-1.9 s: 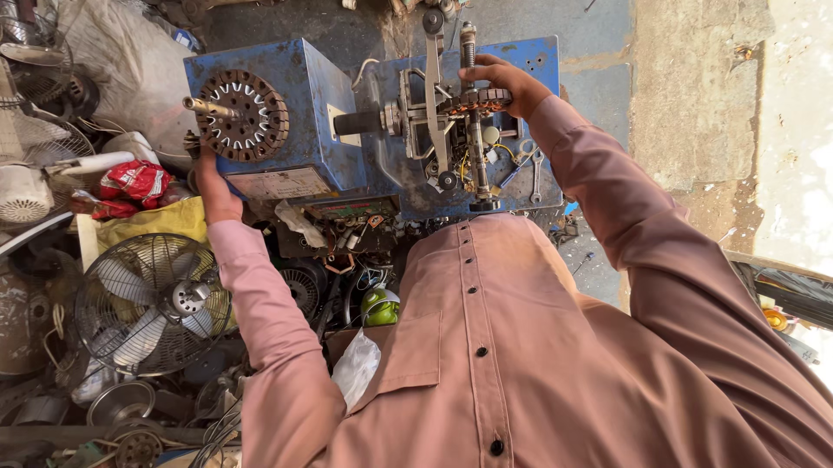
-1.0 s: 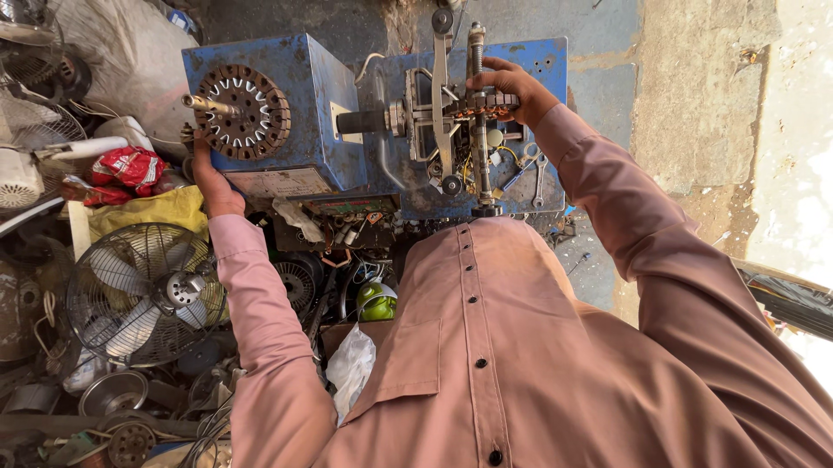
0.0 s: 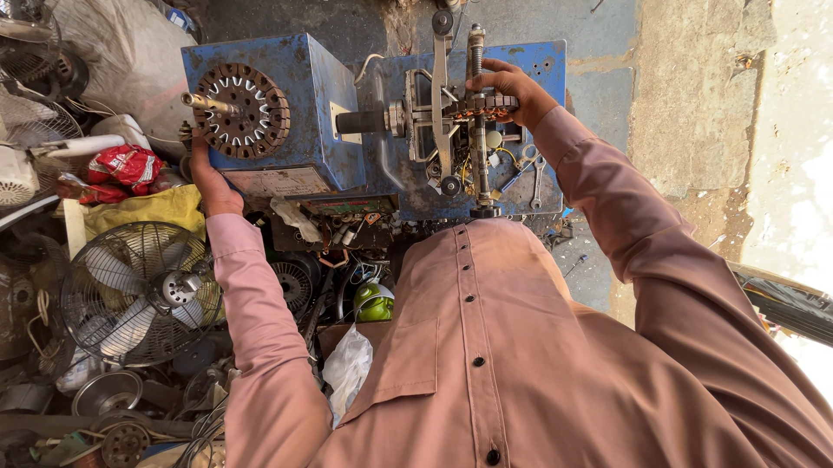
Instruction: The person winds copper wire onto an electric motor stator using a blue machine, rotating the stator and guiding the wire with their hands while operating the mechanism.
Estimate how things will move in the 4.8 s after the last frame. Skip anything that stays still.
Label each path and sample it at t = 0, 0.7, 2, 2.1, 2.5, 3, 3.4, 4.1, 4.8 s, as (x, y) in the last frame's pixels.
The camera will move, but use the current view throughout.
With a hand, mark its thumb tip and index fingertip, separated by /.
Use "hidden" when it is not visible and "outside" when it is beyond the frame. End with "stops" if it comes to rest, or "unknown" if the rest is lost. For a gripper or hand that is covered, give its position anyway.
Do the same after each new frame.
left hand: (194, 136)/(209, 122) (192, 135)/(210, 123) (200, 161)/(207, 154) (201, 169)/(214, 163) (200, 174)/(216, 160) (194, 165)/(206, 155) (198, 149)/(211, 138) (195, 142)/(210, 129) (195, 142)/(208, 131)

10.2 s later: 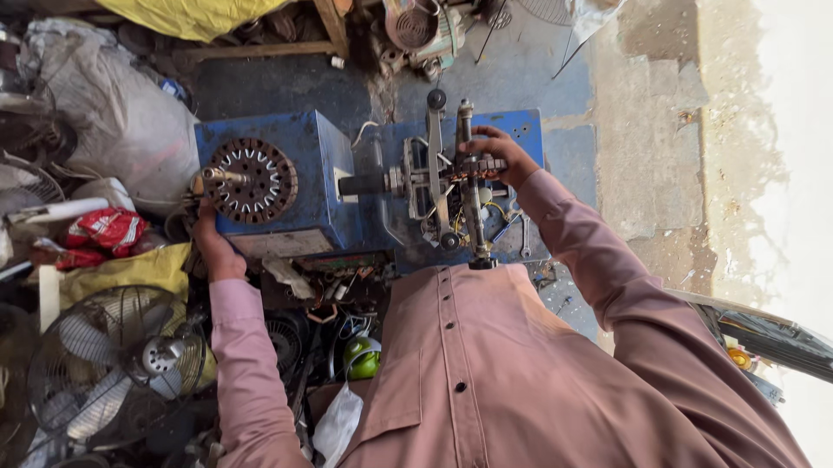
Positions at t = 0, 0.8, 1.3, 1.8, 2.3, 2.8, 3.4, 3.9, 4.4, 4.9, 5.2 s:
copper-wound stator on shaft: (472, 166) (475, 170) (473, 171) (473, 171) (472, 170) (472, 170) (477, 168) (497, 172) (494, 165) stops
left hand: (203, 204)/(218, 194) (202, 205)/(217, 197) (202, 204)/(218, 197) (203, 203)/(216, 195) (203, 203)/(218, 198) (204, 204)/(219, 198) (199, 219)/(197, 214) (470, 145)/(470, 124) (458, 177)/(453, 171) (467, 186)/(461, 183) (485, 191)/(481, 191)
right hand: (466, 149)/(465, 131) (466, 149)/(468, 132) (463, 150)/(466, 133) (465, 149)/(467, 133) (465, 148)/(463, 132) (464, 149)/(466, 134) (469, 189)/(502, 176) (481, 193)/(515, 152) (490, 172)/(511, 149) stops

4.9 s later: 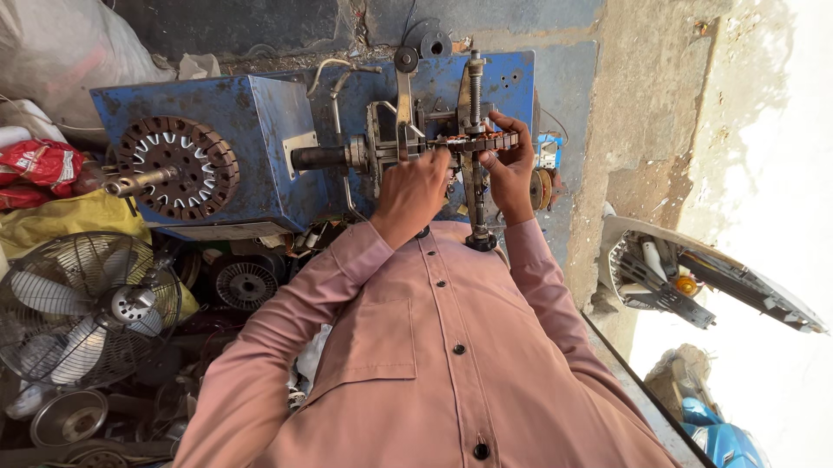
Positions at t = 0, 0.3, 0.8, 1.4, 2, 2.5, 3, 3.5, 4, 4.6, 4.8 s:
copper-wound stator on shaft: (479, 142) (478, 140) (476, 139) (478, 149) (478, 181) (483, 139) (478, 129) (449, 164) (468, 151) (468, 144) (469, 142)
metal guide arm with black knobs: (405, 138) (405, 138) (405, 138) (405, 138) (405, 138) (421, 135) (423, 143) (420, 161) (416, 180) stops
left hand: (446, 168)/(439, 164) (466, 190)/(461, 187) (461, 206)/(446, 208) (473, 108)/(454, 105) (468, 100)/(454, 82) (462, 79)/(450, 98) (457, 60)/(452, 71) (459, 56)/(460, 46) (464, 138)/(461, 97) (117, 195)/(137, 183) (123, 196)/(130, 191)
right hand: (482, 157)/(499, 121) (480, 153)/(498, 118) (487, 169)/(490, 155) (464, 196)/(482, 157) (431, 217)/(449, 192) (518, 135)/(513, 129) (490, 141)/(499, 129) (468, 161)/(451, 152) (478, 90)/(448, 86) (484, 85)/(470, 90) (487, 83)/(473, 88)

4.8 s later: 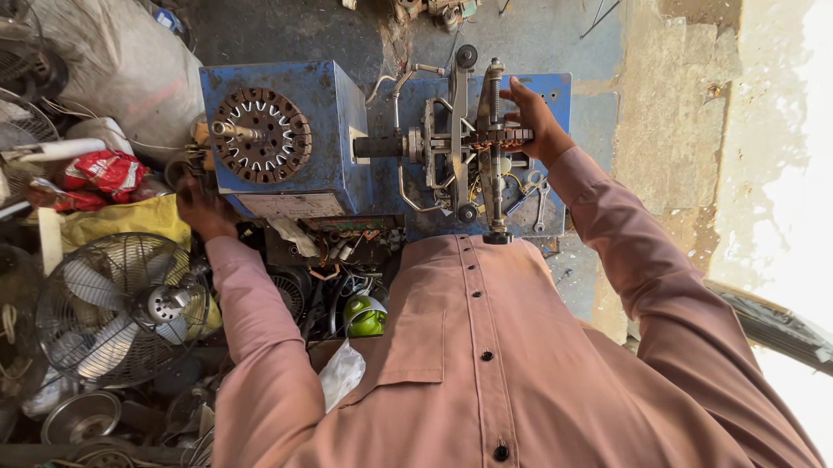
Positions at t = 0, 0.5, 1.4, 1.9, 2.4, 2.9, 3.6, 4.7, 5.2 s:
left hand: (187, 175)/(193, 173) (186, 181)/(192, 183) (369, 234)/(371, 233) (369, 227)/(392, 227) (387, 220)/(392, 221) (368, 224)/(370, 228) (205, 169)/(212, 149) (208, 167)/(221, 156) (200, 167)/(209, 156)
right hand: (516, 79)/(501, 92) (517, 78)/(499, 92) (507, 79)/(491, 94) (509, 79)/(493, 93) (512, 76)/(496, 90) (513, 79)/(496, 92) (491, 93)/(489, 95) (482, 97)/(491, 89) (485, 97)/(492, 88)

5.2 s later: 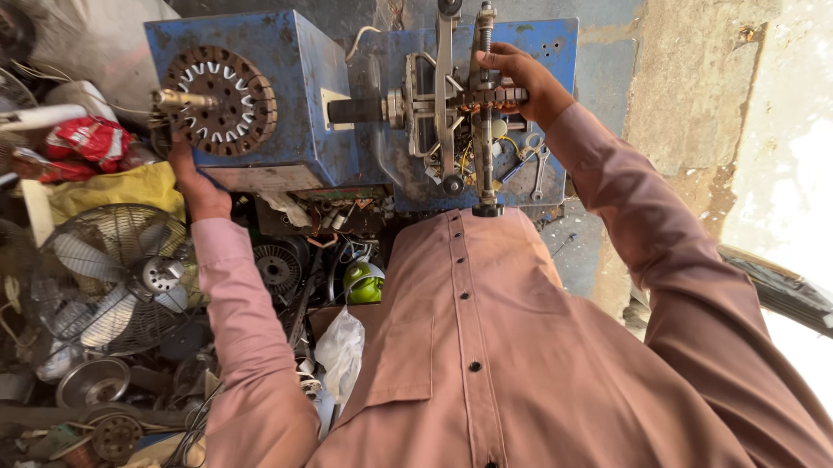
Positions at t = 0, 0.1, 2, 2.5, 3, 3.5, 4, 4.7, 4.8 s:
copper-wound stator on shaft: (489, 99) (490, 99) (469, 103) (490, 101) (491, 103) (495, 105) (498, 107) (489, 106) (488, 108)
left hand: (177, 142)/(188, 129) (176, 145)/(185, 131) (170, 153)/(181, 132) (178, 145)/(190, 132) (182, 147)/(195, 132) (200, 148)/(206, 141) (200, 146)/(206, 138) (190, 150)/(193, 138) (188, 152)/(192, 141)
right hand: (482, 56)/(492, 46) (484, 55)/(492, 41) (462, 79)/(455, 56) (484, 59)/(485, 54) (485, 59)/(489, 54) (492, 64)/(497, 55) (493, 62)/(500, 56) (490, 65)/(492, 57) (487, 67)/(493, 59)

